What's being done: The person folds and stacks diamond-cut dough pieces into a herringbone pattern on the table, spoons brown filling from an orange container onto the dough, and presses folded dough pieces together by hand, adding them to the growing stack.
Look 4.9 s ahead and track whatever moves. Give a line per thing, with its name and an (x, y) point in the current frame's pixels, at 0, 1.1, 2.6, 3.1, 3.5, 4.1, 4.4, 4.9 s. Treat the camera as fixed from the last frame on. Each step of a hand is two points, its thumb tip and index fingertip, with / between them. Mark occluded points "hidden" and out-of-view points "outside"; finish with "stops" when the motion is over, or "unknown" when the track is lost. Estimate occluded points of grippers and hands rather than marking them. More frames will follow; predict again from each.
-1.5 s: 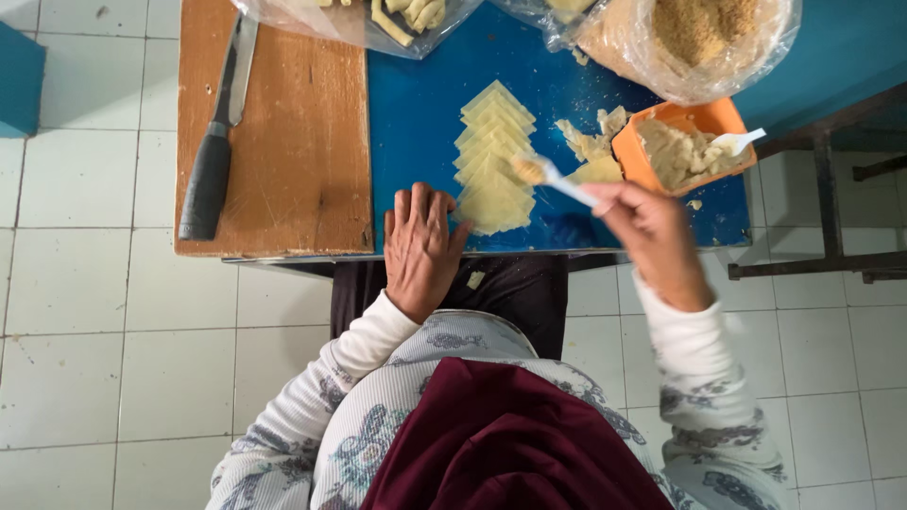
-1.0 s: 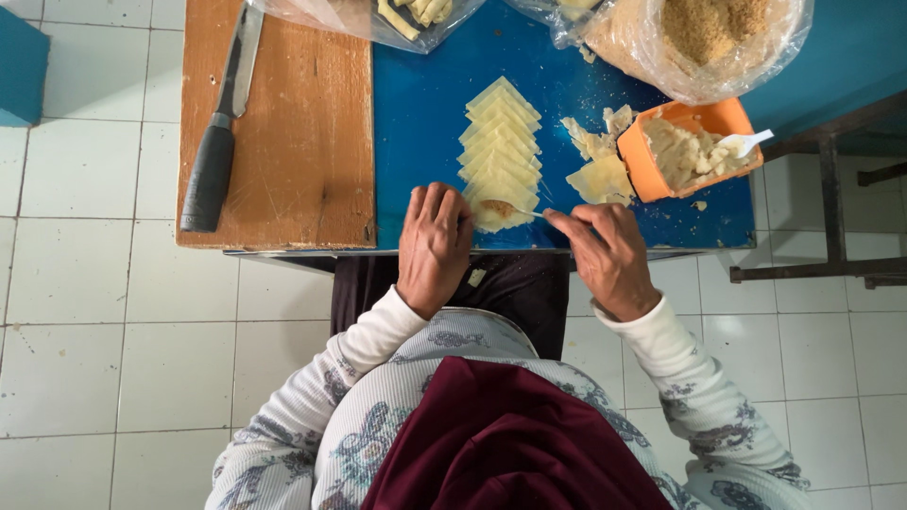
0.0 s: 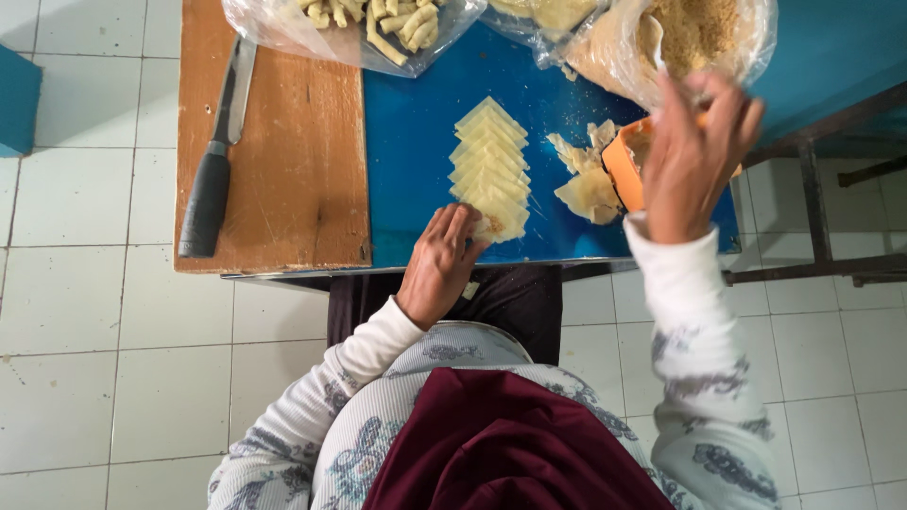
white plastic spoon: (658, 54) (663, 65) (663, 65) (663, 65) (663, 65) (663, 65) (665, 61) (673, 73)
thin yellow dough wrapper: (497, 222) (489, 230) (488, 210) (485, 188) (485, 173) hidden hidden hidden
left hand: (484, 246)/(476, 217) (489, 255)/(483, 219) (480, 206)/(477, 205) (483, 239)/(484, 211) (494, 247)/(494, 211) (504, 259)/(506, 218) (499, 258)/(503, 217) (496, 257)/(501, 220)
right hand: (669, 110)/(662, 83) (508, 237)/(504, 227) (506, 217)/(497, 201) (517, 196)/(491, 162) (482, 171)/(472, 132) (704, 53)/(703, 60) (683, 99)/(688, 89) (700, 99)/(698, 88)

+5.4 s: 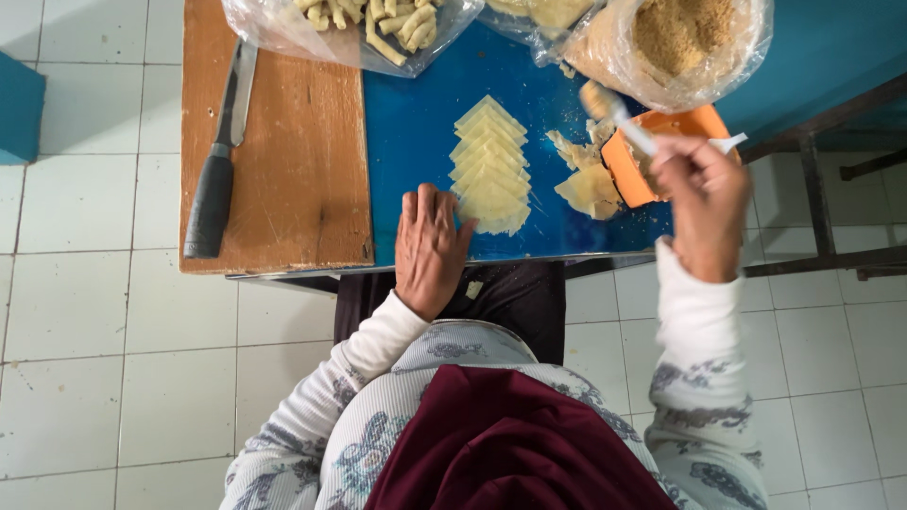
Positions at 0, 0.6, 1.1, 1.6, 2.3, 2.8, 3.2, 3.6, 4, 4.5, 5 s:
white plastic spoon: (624, 123) (530, 214) (535, 208) (566, 178) (658, 66) stops
left hand: (471, 223)/(452, 210) (467, 217)/(459, 214) (469, 213)/(466, 215) (471, 212)/(466, 213) (484, 235)/(477, 210) (484, 231)/(479, 207) (487, 230)/(481, 205) (491, 238)/(483, 208) (476, 198)/(474, 199) (488, 218)/(484, 205) (485, 207)/(483, 201)
right hand: (662, 157)/(659, 146) (563, 223)/(560, 217) (570, 211)/(567, 205) (610, 194)/(604, 184) (601, 164)/(600, 152) (531, 216)/(538, 212) (529, 216)/(521, 202) (514, 214)/(511, 205) (505, 196)/(507, 187) (501, 212)/(501, 204) (498, 205)/(501, 199)

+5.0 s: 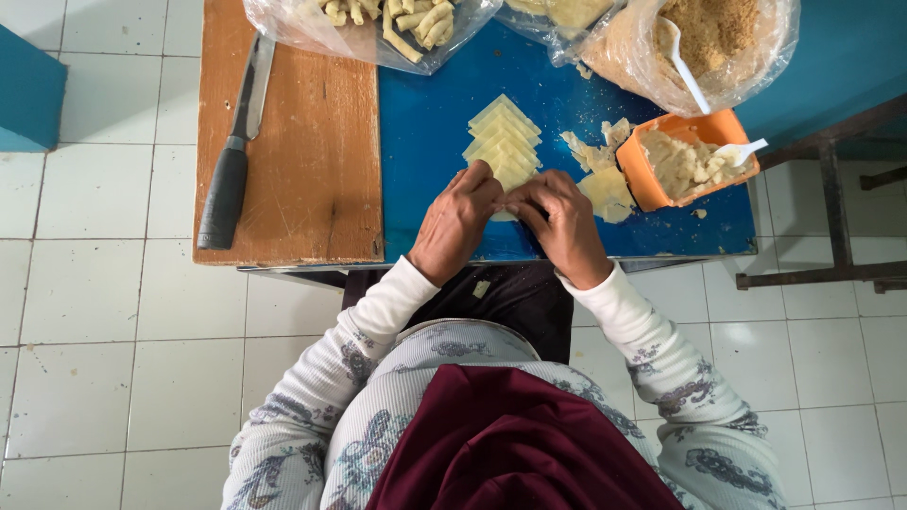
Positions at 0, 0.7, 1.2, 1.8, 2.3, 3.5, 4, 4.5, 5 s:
white plastic spoon: (680, 65) (680, 65) (680, 65) (680, 65) (680, 65) (690, 76) (679, 96) (536, 197) (544, 193)
thin yellow dough wrapper: (502, 205) (501, 205) (500, 180) (498, 168) hidden hidden hidden hidden hidden
left hand: (496, 206)/(494, 200) (495, 200)/(491, 194) (498, 236)/(500, 203) (504, 241)/(503, 205) (505, 243)/(510, 210) (472, 207)/(473, 202) (472, 199)/(474, 191) (479, 205)/(472, 178) (482, 197)/(473, 163)
right hand: (509, 205)/(513, 199) (525, 213)/(515, 197) (531, 197)/(511, 161) (507, 174)/(496, 138) outside (713, 98)/(714, 86) (703, 116)/(698, 102) (563, 202)/(559, 195) (572, 191)/(569, 188)

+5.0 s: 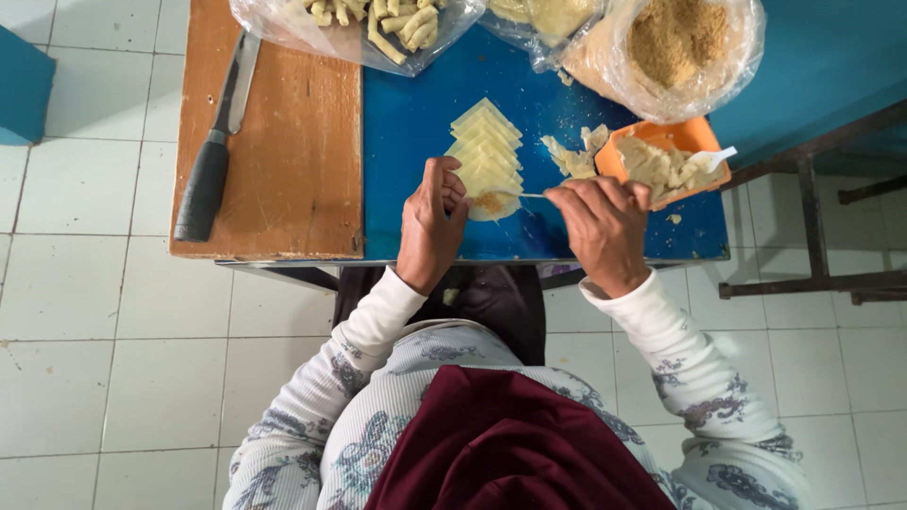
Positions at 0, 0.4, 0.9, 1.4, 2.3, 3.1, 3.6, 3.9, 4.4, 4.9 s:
white plastic spoon: (524, 195) (700, 65) (665, 83) stops
thin yellow dough wrapper: (489, 197) (494, 198) (493, 193) (490, 200) (486, 200) (484, 198) (482, 195) (479, 196) (480, 165) (482, 145)
left hand: (466, 199)/(457, 165) (483, 218)/(470, 177) (472, 203)/(469, 179) (473, 201)/(475, 193) (477, 207)/(480, 200) (481, 190)/(475, 189) (468, 197)/(475, 183) (459, 231)/(476, 200) (458, 234)/(475, 207) (485, 234)/(493, 196)
right hand: (553, 195)/(551, 192) (726, 86)/(716, 86) (541, 212)/(530, 205) (499, 222)/(507, 198) (500, 207)/(498, 197) (494, 201)/(496, 186) (496, 198)/(493, 185) (503, 209)/(492, 183) (517, 173)/(484, 134) (484, 141)/(480, 95)

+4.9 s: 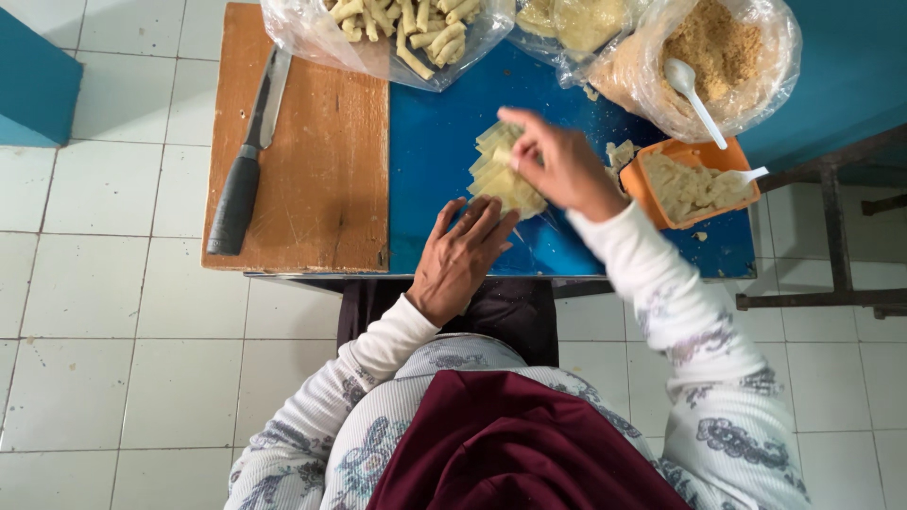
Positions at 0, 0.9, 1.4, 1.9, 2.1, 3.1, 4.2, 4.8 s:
white plastic spoon: (694, 99) (690, 98) (693, 104) (702, 103) (710, 103) (542, 193) (551, 204) (689, 83)
left hand: (505, 245)/(514, 208) (504, 246)/(510, 215) (501, 245)/(508, 216) (499, 244)/(508, 215) (501, 245)/(507, 216) (479, 207)/(462, 196) (490, 196)/(487, 183) (501, 217)/(495, 186)
right hand: (505, 152)/(502, 106) (715, 133)/(719, 122) (716, 123)/(714, 113) (727, 125)/(725, 119) (734, 120)/(731, 112) (577, 199)/(570, 192) (585, 217)/(580, 209) (693, 127)/(685, 94)

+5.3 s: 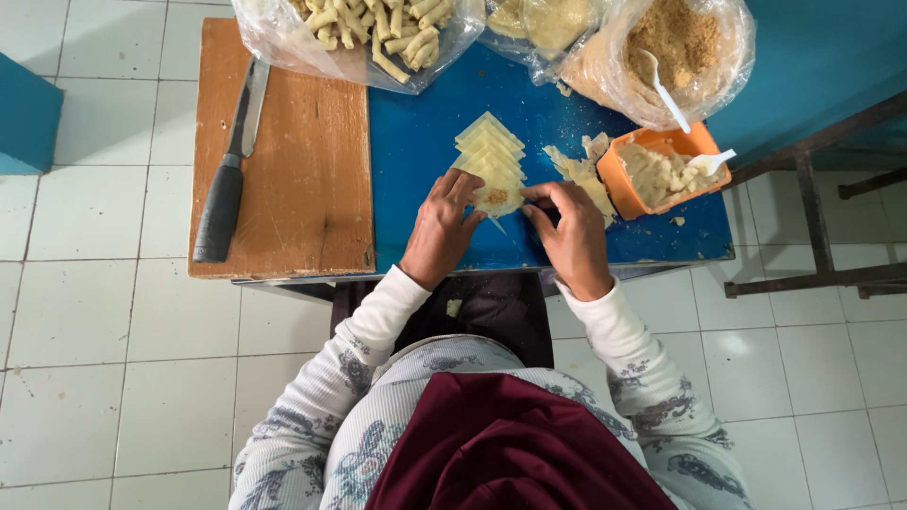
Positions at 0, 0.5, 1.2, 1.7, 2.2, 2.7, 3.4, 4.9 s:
thin yellow dough wrapper: (496, 194) (492, 200) (490, 195) (490, 192) (489, 190) (484, 184) (481, 163) hidden
left hand: (485, 218)/(480, 186) (490, 224)/(486, 189) (486, 194)/(483, 186) (493, 194)/(481, 184) (487, 182)/(481, 179) (479, 198)/(475, 171) (500, 233)/(496, 196) (492, 223)/(490, 198)
right hand: (526, 209)/(529, 192) (512, 202)/(506, 194) (504, 195)/(502, 187) (496, 194)/(500, 184) (494, 190)/(500, 180) (504, 195)/(496, 167) (484, 170)/(473, 121) (680, 120)/(688, 106)

